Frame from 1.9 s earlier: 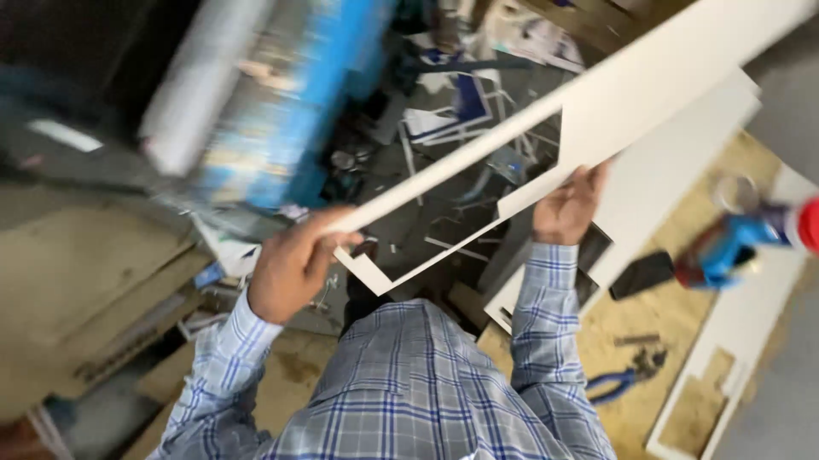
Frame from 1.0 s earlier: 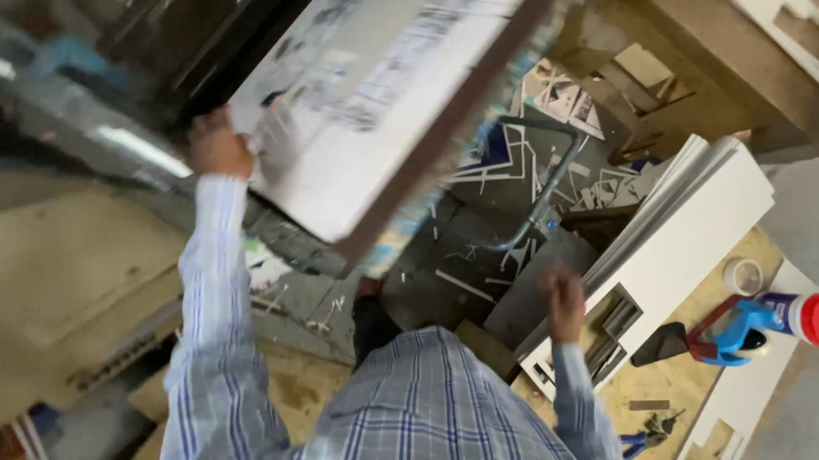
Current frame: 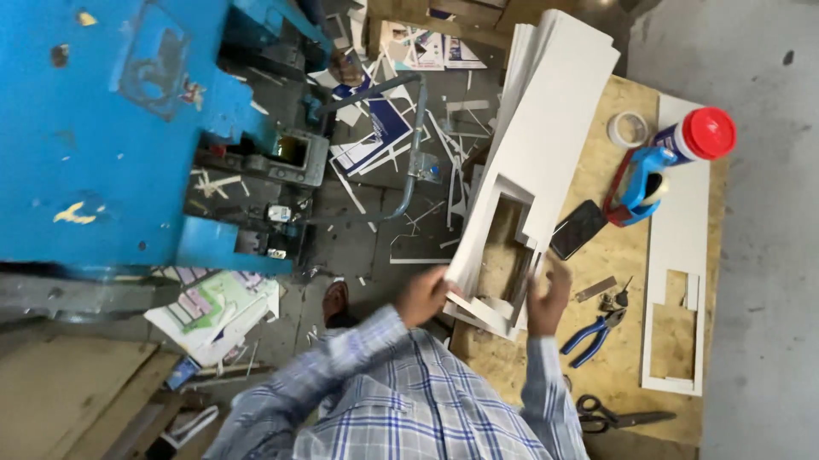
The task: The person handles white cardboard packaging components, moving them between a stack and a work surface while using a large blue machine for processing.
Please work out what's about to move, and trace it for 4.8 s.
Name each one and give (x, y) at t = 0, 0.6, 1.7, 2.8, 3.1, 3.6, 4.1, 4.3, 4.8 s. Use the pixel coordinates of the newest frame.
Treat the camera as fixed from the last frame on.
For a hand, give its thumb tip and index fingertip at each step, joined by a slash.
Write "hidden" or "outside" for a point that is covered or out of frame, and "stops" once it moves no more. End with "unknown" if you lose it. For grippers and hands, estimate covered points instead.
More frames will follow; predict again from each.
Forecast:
white cardboard panel with cutout: (535, 160) (360, 25) hidden hidden hidden hidden hidden hidden hidden
white cardboard panel with cutout: hidden (541, 144) (541, 144) (428, 63) (268, 20) (166, 68) hidden hidden hidden
white cardboard panel with cutout: hidden hidden hidden (536, 144) (536, 144) (536, 144) (536, 144) (551, 147) (510, 127)
left hand: (452, 284)/(456, 278) (192, 245)/(199, 232) (288, 231)/(294, 222) (214, 255)/(219, 234) (182, 212)/(177, 200) (108, 194)/(66, 181) (382, 246)/(392, 237) (463, 289)/(466, 283) (346, 243)/(356, 218)
right hand: (524, 275)/(543, 256) (403, 78)/(439, 40) (494, 316)/(492, 305) (460, 116)/(486, 84) (327, 43)/(356, 6) (452, 219)/(452, 207) (491, 310)/(488, 299) (491, 307)/(491, 295) (523, 179)/(516, 165)

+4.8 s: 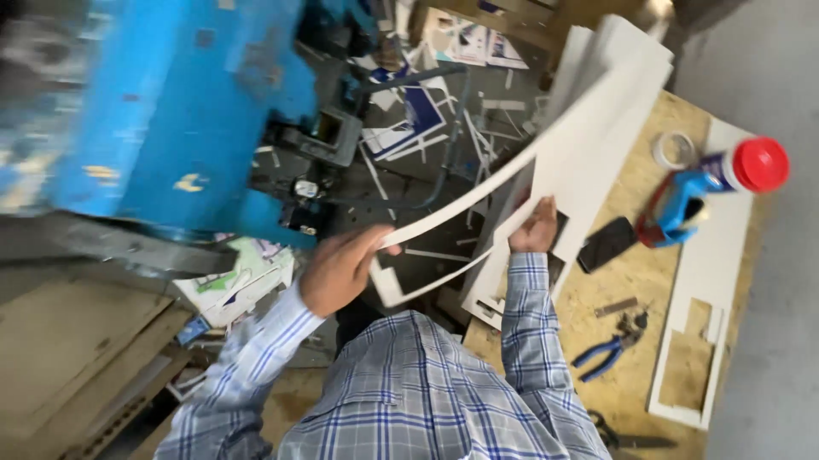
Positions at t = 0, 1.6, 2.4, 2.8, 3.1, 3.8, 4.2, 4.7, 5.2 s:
white cardboard panel with cutout: (550, 153) hidden hidden (251, 27) hidden hidden hidden hidden hidden
white cardboard panel with cutout: (589, 172) (589, 172) (571, 143) (448, 15) (323, 14) hidden hidden hidden (222, 36)
white cardboard panel with cutout: hidden hidden hidden (553, 139) (553, 139) (553, 139) (588, 189) (555, 144) outside
left hand: (376, 249)/(390, 226) outside (432, 259)/(440, 247) (240, 190)/(242, 181) (229, 166)/(211, 162) (250, 209)/(254, 196) (467, 298)/(470, 297) (376, 247)/(389, 227) (198, 189)/(209, 182)
right hand: (550, 202)/(544, 188) (483, 333)/(482, 314) (577, 206)/(555, 193) (452, 75)/(482, 45) (384, 40)/(409, 19) (487, 315)/(487, 303) (485, 317)/(493, 306) (547, 197)/(542, 184) (420, 54)/(452, 24)

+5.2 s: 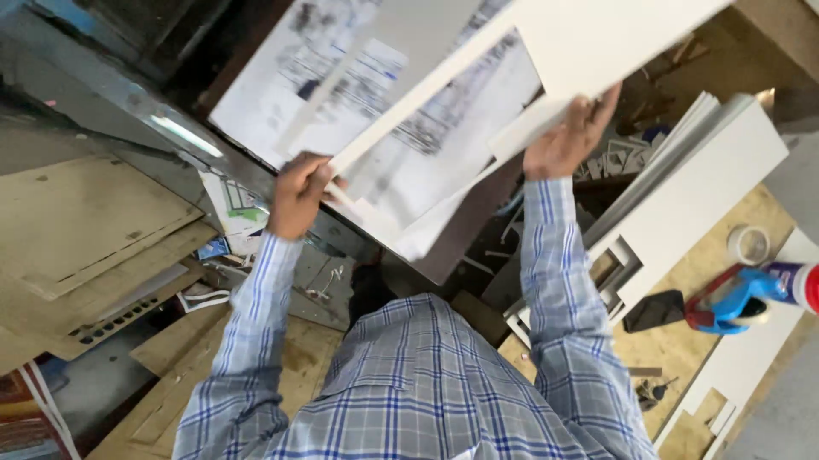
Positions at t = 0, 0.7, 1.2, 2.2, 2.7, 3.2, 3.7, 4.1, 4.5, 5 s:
white cardboard panel with cutout: (569, 32) hidden hidden (423, 42) hidden hidden hidden hidden hidden hidden
white cardboard panel with cutout: (672, 217) (672, 217) (672, 217) (593, 72) (386, 18) (386, 18) (386, 18) (386, 18) (386, 18) hidden
white cardboard panel with cutout: hidden hidden hidden (666, 214) (666, 214) (666, 214) (656, 242) (654, 218) (586, 64) outside
left hand: (328, 167)/(336, 162) (217, 80)/(214, 55) (469, 256)/(469, 249) (358, 177)/(360, 173) (250, 108)/(230, 84) (293, 153)/(292, 140) (515, 299)/(518, 301) (494, 260)/(507, 250) (337, 187)/(347, 175) (254, 85)/(238, 73)
right hand: (578, 103)/(613, 80) (539, 325)/(558, 312) (550, 363)/(556, 357) (591, 121)/(637, 112) (556, 119)/(575, 98) (530, 327)/(531, 322) (535, 330)/(557, 310) (607, 264)/(607, 251) (615, 106)/(656, 87) (564, 116)/(590, 94)

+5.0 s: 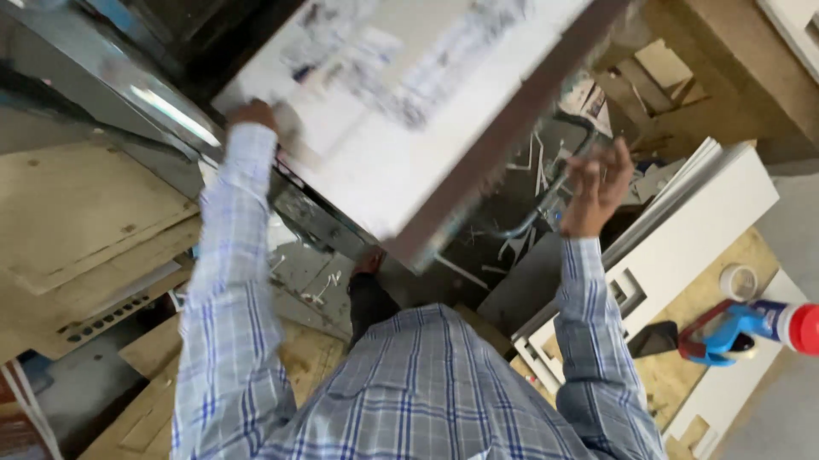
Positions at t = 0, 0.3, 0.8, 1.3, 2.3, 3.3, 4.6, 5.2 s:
white cardboard panel with cutout: (672, 249) (672, 249) (672, 249) (657, 273) (389, 23) hidden hidden hidden
white cardboard panel with cutout: hidden hidden hidden hidden (647, 241) (668, 270) (404, 48) (404, 48)
left hand: (268, 112)/(252, 100) (180, 121)/(173, 101) (477, 286)/(477, 283) (541, 353)/(523, 343) (245, 121)/(220, 100) (525, 349)/(519, 345) (257, 127)/(234, 108) (425, 234)/(425, 225)
right hand: (593, 168)/(617, 145) (542, 321)/(562, 303) (548, 380)/(554, 373) (544, 367)/(553, 360) (543, 129)/(556, 110) (551, 364)/(561, 356) (567, 194)/(579, 173) (543, 380)/(547, 373)

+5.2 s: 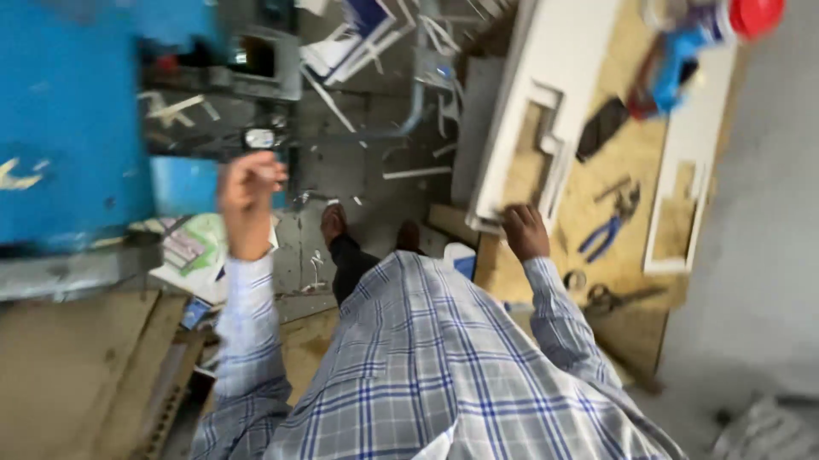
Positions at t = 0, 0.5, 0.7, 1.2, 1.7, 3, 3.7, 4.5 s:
white cardboard panel with cutout: (563, 64) (545, 31) (525, 9) outside outside hidden hidden hidden
white cardboard panel with cutout: hidden hidden (549, 26) (549, 26) (549, 26) (535, 20) outside hidden
left hand: (268, 175)/(269, 165) (441, 172)/(445, 164) (387, 191)/(391, 168) (148, 198)/(145, 183) (115, 210)/(54, 177) (415, 179)/(425, 166) (149, 152)/(132, 145) (188, 175)/(185, 159)
right hand: (508, 223)/(507, 215) (517, 165)/(535, 144) (529, 90)/(514, 83) outside (441, 90)/(441, 67) (547, 109)/(542, 100) outside (500, 223)/(501, 214)

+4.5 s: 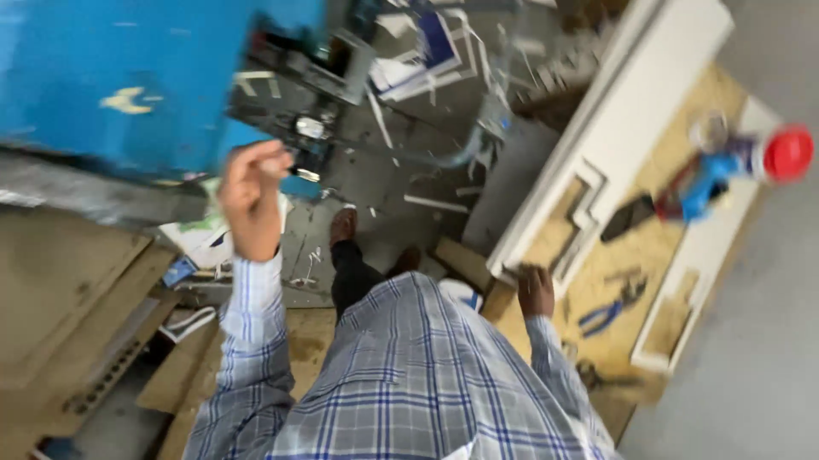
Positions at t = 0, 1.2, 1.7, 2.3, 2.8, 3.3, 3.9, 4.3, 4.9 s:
white cardboard panel with cutout: (621, 141) outside outside hidden hidden hidden hidden hidden hidden
white cardboard panel with cutout: hidden (621, 105) (621, 105) (621, 105) (644, 104) (656, 34) outside hidden hidden
white cardboard panel with cutout: hidden hidden hidden hidden hidden (632, 99) (632, 99) (632, 99) (612, 118)
left hand: (271, 168)/(271, 153) (263, 209)/(271, 191) (166, 134)/(139, 126) (285, 158)/(293, 148) (515, 223)/(518, 222) (389, 200)/(398, 173) (189, 149)/(158, 143) (88, 163)/(68, 143) (500, 238)/(502, 236)
right hand: (522, 273)/(524, 265) (517, 18)/outside (486, 52)/(506, 16) (528, 266)/(528, 259) (537, 246)/(548, 233) (611, 102)/(620, 78) (472, 35)/(489, 5) (523, 249)/(542, 224) (546, 270)/(548, 260)

